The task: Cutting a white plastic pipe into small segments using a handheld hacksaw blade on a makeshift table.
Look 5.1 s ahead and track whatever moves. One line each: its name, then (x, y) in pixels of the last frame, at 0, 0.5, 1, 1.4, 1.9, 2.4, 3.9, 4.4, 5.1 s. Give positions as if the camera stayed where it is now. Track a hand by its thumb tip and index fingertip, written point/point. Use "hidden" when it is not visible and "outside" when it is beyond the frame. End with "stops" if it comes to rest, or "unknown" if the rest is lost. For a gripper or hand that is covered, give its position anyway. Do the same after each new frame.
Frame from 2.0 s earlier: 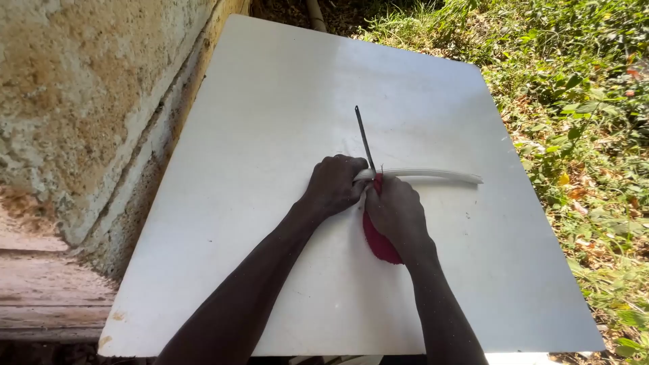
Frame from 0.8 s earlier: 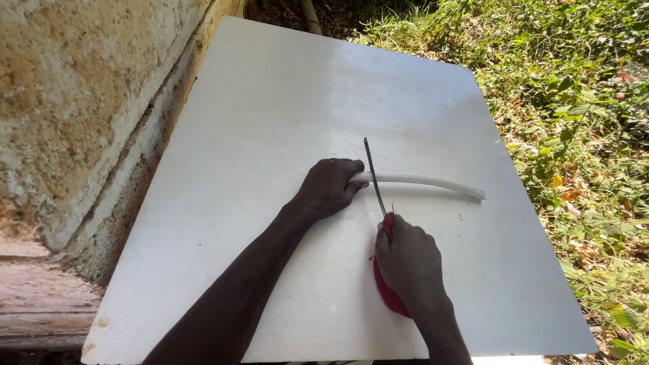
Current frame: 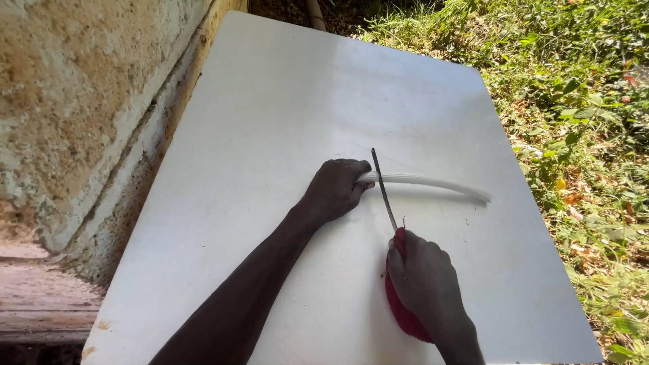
hacksaw blade with red cloth handle: (390, 216) (384, 195) (376, 167) (381, 181) (385, 213) (382, 193) (381, 196) (378, 200) (376, 185)
long white plastic pipe: (422, 180) (424, 186) (423, 180) (427, 184) (420, 176) (424, 181) (424, 176) (420, 161) (420, 170)
left hand: (367, 182)/(370, 175) (367, 185)/(373, 180) (367, 182)/(368, 178) (373, 182)/(373, 178) (367, 176)/(367, 171) (374, 183)/(377, 177) (373, 174)/(360, 185) (368, 168)/(355, 182) (366, 174)/(364, 179)
right hand: (401, 250)/(404, 244) (390, 217)/(388, 225) (375, 193)/(380, 202) (382, 206)/(384, 210) (392, 245)/(390, 249) (389, 216)/(386, 222) (385, 224)/(389, 242) (382, 224)/(385, 244) (382, 210)/(382, 213)

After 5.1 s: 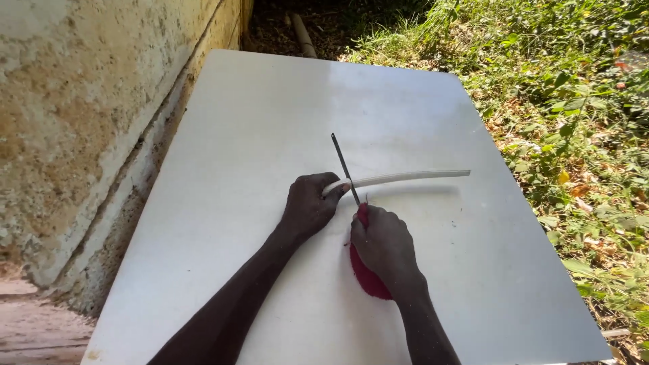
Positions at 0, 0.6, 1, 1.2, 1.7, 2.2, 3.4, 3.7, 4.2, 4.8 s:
hacksaw blade with red cloth handle: (356, 196) (354, 208) (351, 204) (355, 200) (350, 190) (349, 193) (351, 205) (348, 198) (344, 194) (331, 210)
long white plastic pipe: (396, 176) (383, 176) (377, 179) (386, 184) (390, 186) (372, 173) (380, 185) (370, 170) (374, 174) (364, 219)
left hand: (343, 186)/(344, 191) (332, 173)/(336, 179) (328, 172)/(334, 176) (338, 180)/(344, 185) (329, 172)/(335, 183) (325, 162)/(326, 191) (332, 182)/(338, 179) (328, 175)/(333, 175) (329, 174)/(331, 175) (322, 167)/(326, 169)
right hand: (363, 219)/(365, 222) (363, 234)/(364, 241) (362, 230)/(360, 245) (362, 221)/(361, 235) (357, 211)/(355, 227) (357, 215)/(356, 231) (360, 229)/(359, 243) (357, 222)/(355, 236) (351, 215)/(350, 232) (339, 232)/(342, 252)

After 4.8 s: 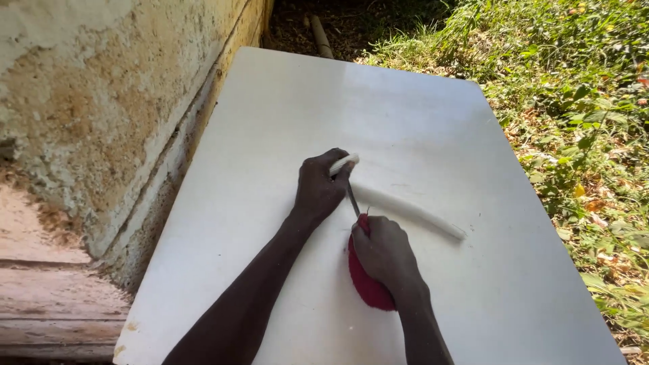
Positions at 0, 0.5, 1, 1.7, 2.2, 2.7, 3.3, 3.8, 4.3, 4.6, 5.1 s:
hacksaw blade with red cloth handle: (355, 205) (398, 209) (406, 184) (406, 182) (407, 182) (396, 214) (398, 211) (388, 187) (396, 211) (401, 224) (400, 226)
long white plastic pipe: (408, 210) (408, 210) (405, 202) (406, 198) (410, 197) (423, 200) (423, 201) (420, 193) (419, 197) (416, 197) (413, 199)
short white pipe segment: (344, 163) (348, 165) (373, 192) (374, 194) (373, 194) (374, 194) (374, 195) (376, 193) (377, 195) (370, 184) (359, 192)
left hand: (349, 164)/(353, 165) (348, 167)/(354, 165) (378, 197)/(383, 186) (379, 201)/(380, 191) (379, 200)/(379, 193) (377, 202)/(379, 195) (376, 201)/(381, 194) (376, 202)/(378, 193) (374, 202)/(378, 192) (372, 189)/(376, 181) (369, 209)/(363, 192)
right hand: (362, 227)/(364, 246) (396, 236)/(409, 229) (408, 208)/(421, 196) (406, 207)/(419, 194) (410, 206)/(420, 194) (407, 238)/(411, 231) (408, 232)/(408, 235) (397, 211)/(397, 217) (399, 234)/(402, 246) (412, 251)/(411, 250) (404, 252)/(409, 266)

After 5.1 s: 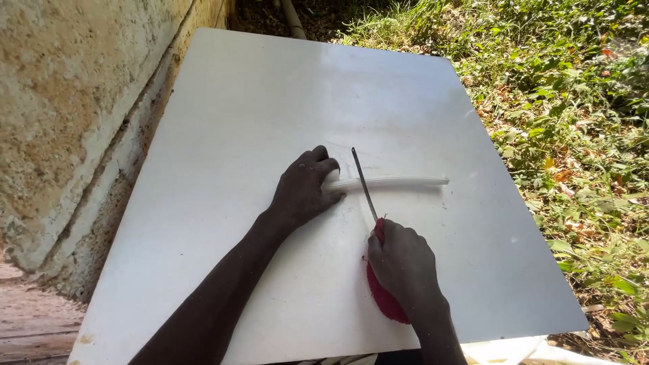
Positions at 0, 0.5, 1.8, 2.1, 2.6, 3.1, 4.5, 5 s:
hacksaw blade with red cloth handle: (373, 211) (375, 209) (369, 184) (377, 208) (369, 183) (369, 190) (370, 207) (368, 208)
short white pipe segment: (331, 179) (332, 185) (344, 200) (345, 198) (344, 198) (343, 193) stops
left hand: (341, 196)/(335, 179) (345, 189)/(333, 187) (330, 205)/(350, 187) (330, 203)/(351, 185) (331, 204)/(354, 182) (331, 199)/(351, 178) (350, 186)/(342, 184) (333, 198)/(341, 183)
right hand: (378, 237)/(384, 250) (382, 236)/(386, 253) (369, 206)/(376, 210) (384, 233)/(382, 240) (368, 205)/(372, 213) (373, 212)/(374, 228) (376, 231)/(377, 248) (376, 233)/(377, 249)

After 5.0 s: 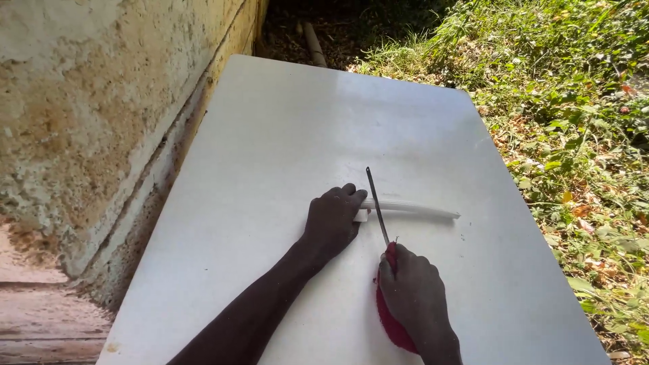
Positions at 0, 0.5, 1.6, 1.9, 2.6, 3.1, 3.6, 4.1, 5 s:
hacksaw blade with red cloth handle: (384, 233) (377, 206) (380, 230) (381, 221) (375, 240) (382, 209) (379, 230) (374, 229) (370, 216)
long white plastic pipe: (402, 207) (398, 210) (399, 194) (402, 204) (394, 192) (413, 216) (399, 204) (394, 200) (392, 194)
short white pipe segment: (360, 215) (357, 216) (353, 200) (358, 206) (350, 196) (363, 211) (357, 208) (350, 199) (344, 192)
left hand: (349, 221)/(358, 207) (350, 221)/(364, 204) (353, 198)/(362, 195) (352, 208)/(367, 190) (347, 197)/(358, 187) (363, 211)/(372, 205) (357, 208)/(361, 200) (357, 200)/(354, 198) (355, 190)/(349, 195)
right hand: (391, 259)/(391, 275) (373, 231)/(382, 229) (383, 248)/(387, 279) (381, 249)/(386, 249) (378, 274)/(381, 270) (377, 233)/(381, 232) (381, 254)/(383, 263) (375, 254)/(375, 265) (373, 241)/(375, 244)

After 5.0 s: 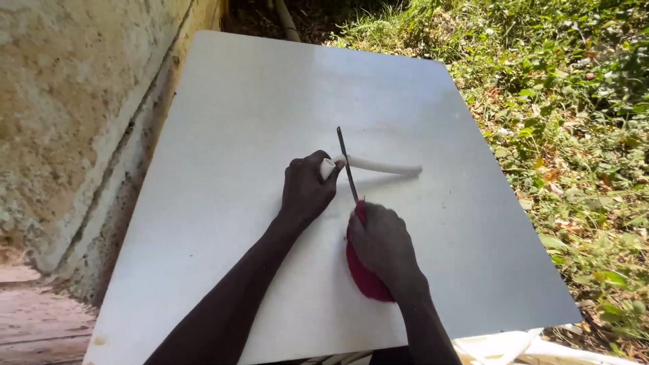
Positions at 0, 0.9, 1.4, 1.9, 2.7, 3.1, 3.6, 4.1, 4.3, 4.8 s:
hacksaw blade with red cloth handle: (354, 192) (355, 186) (359, 181) (362, 155) (371, 153) (371, 153) (373, 152) (365, 151) (365, 152) (342, 218)
long white plastic pipe: (373, 165) (365, 176) (365, 176) (358, 172) (371, 174) (370, 179) (372, 179) (370, 179) (371, 180) (416, 191)
short white pipe segment: (327, 169) (331, 172) (324, 167) (326, 172) (330, 177) (321, 169) (316, 177) (317, 178) (307, 163) outside
left hand: (337, 167)/(332, 173) (345, 170)/(340, 167) (341, 162)/(340, 158) (339, 170)/(340, 156) (348, 177)/(352, 167) (342, 171)/(349, 154) (335, 191)/(338, 174) (333, 192)/(341, 175) (324, 173)/(330, 152) outside
right hand: (358, 215)/(360, 219) (357, 206)/(356, 217) (342, 192)/(358, 189) (356, 175)/(356, 163) (368, 180)/(372, 166) (365, 182)/(366, 179) (367, 179)/(364, 175) (362, 178)/(362, 176) (360, 177)/(363, 178) (350, 177)/(347, 168)

